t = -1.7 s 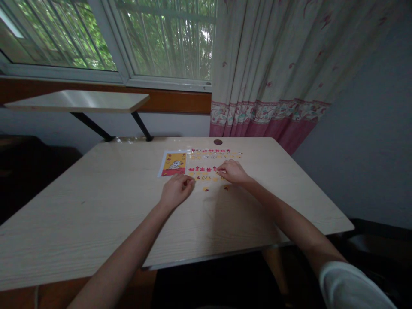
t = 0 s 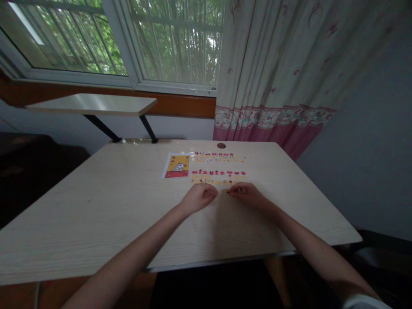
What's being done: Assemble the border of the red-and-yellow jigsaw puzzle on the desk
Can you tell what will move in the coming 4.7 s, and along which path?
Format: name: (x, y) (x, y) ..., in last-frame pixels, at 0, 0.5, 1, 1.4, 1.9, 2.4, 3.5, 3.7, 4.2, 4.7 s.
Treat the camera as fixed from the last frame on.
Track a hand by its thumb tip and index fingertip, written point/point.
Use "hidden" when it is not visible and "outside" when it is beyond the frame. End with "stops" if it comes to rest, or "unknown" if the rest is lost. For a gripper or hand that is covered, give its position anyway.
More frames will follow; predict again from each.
left hand: (215, 194)/(217, 196) (222, 192)/(222, 194) (221, 190)/(221, 192) (218, 200)/(222, 197) (223, 203)/(227, 199) (223, 203)/(227, 198) (205, 190)/(206, 189) (196, 193)/(199, 192) (202, 199)/(208, 192) (198, 195)/(201, 190)

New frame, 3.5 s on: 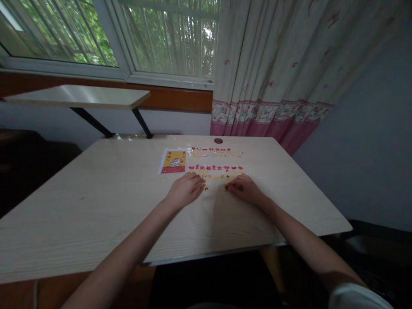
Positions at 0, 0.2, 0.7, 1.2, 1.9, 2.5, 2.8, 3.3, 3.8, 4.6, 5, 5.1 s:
yellow puzzle piece with red spot: hidden hidden hidden hidden (228, 174) (228, 174) (228, 174) (228, 173) (227, 172) (207, 183) (207, 185) (207, 187)
left hand: (202, 185)/(203, 184) (193, 189)/(196, 187) (199, 194)/(205, 188) (195, 191)/(198, 186) (187, 183)/(188, 181) (187, 183)/(188, 182) (187, 184)/(188, 183) (188, 184)/(188, 184) (190, 186)/(192, 185) (201, 186)/(201, 188) stops
right hand: (230, 188)/(227, 187) (230, 188)/(228, 186) (230, 189)/(229, 187) (231, 188)/(230, 187) (249, 171)/(248, 172) (240, 173)/(238, 172) (229, 172)/(228, 171) (229, 173)/(228, 172) (226, 174)/(225, 173) (213, 184)/(212, 183) (211, 187)/(211, 187) (211, 188)/(212, 189)

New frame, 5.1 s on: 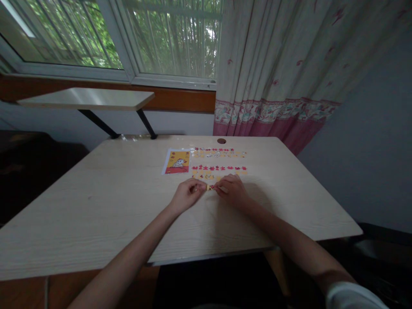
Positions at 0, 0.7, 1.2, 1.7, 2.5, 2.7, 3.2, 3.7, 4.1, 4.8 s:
left hand: (204, 187)/(206, 188) (203, 190)/(207, 187) (205, 190)/(206, 187) (205, 191)/(206, 187) (206, 192)/(207, 188) (205, 192)/(206, 188) (205, 192)/(207, 188) (192, 181)/(192, 180) (188, 180)/(188, 180) (188, 180)/(188, 181)
right hand: (215, 189)/(215, 189) (213, 192)/(213, 192) (213, 192)/(211, 192) (219, 189)/(216, 187) (232, 191)/(231, 189) (232, 191)/(231, 189) (232, 191)/(231, 188) (245, 174)/(243, 175) (252, 172)/(249, 172) (248, 174)/(246, 172)

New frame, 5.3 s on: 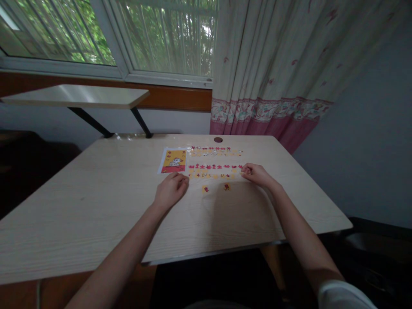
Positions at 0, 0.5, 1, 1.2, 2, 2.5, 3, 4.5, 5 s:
plain yellow edge puzzle piece: (242, 172) (219, 178) (212, 179) (212, 180) (212, 186) stops
left hand: (186, 181)/(187, 182) (205, 183)/(208, 185) (205, 182)/(207, 184) (206, 182)/(208, 185) (203, 191)/(204, 186) (204, 191)/(204, 187) (207, 193)/(209, 189) stops
right hand: (243, 174)/(241, 172) (219, 177)/(222, 176) (217, 180)/(217, 180) (216, 182)/(215, 181) (217, 188)/(216, 187) (217, 187)/(217, 187) (217, 188)/(217, 187) (217, 190)/(212, 189) (228, 188)/(227, 186)

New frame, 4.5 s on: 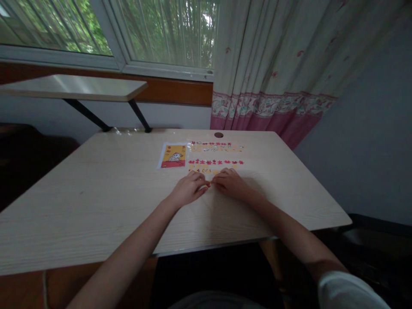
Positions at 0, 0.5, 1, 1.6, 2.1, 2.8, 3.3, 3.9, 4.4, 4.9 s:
yellow edge puzzle piece: hidden hidden hidden (199, 168) (199, 168) (199, 168) (199, 168) (198, 167) (198, 164) (215, 181)
left hand: (207, 188)/(209, 185) (206, 188)/(209, 186) (205, 188)/(209, 185) (195, 177)/(195, 177) (185, 171)/(183, 173) (186, 173)/(186, 172) (187, 173)/(187, 172) (187, 173)/(187, 172) (191, 175)/(193, 174) (212, 182)/(213, 184)
right hand: (217, 185)/(212, 184) (228, 184)/(227, 181) (228, 186)/(228, 184) (239, 168)/(238, 169) (241, 167)/(240, 168) (232, 168)/(231, 169) (201, 163)/(201, 163) (199, 170)/(199, 166) (202, 171)/(200, 168) (216, 181)/(219, 180)

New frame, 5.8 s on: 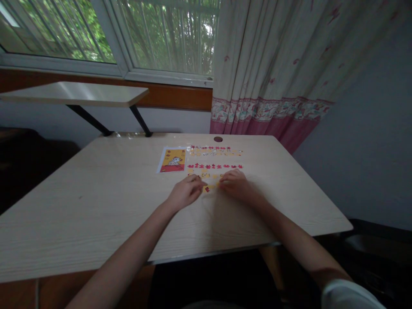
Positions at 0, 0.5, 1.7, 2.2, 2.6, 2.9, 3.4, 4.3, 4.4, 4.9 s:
small yellow puzzle piece: (216, 176) (216, 176) (216, 176) (216, 176) (216, 176) (216, 176) (215, 177) (216, 187) stops
left hand: (200, 188)/(207, 186) (200, 190)/(210, 189) (198, 191)/(209, 189) (200, 191)/(210, 190) (200, 191)/(209, 189) (198, 190)/(207, 189) (200, 191)/(207, 190) (215, 191)/(216, 192) (214, 190)/(215, 192) (211, 187)/(211, 190)
right hand: (220, 185)/(221, 183) (219, 188)/(218, 185) (220, 187)/(219, 186) (220, 187)/(220, 187) (221, 183)/(220, 183) (222, 174)/(222, 175) (215, 179)/(214, 176) (218, 186)/(219, 182) stops

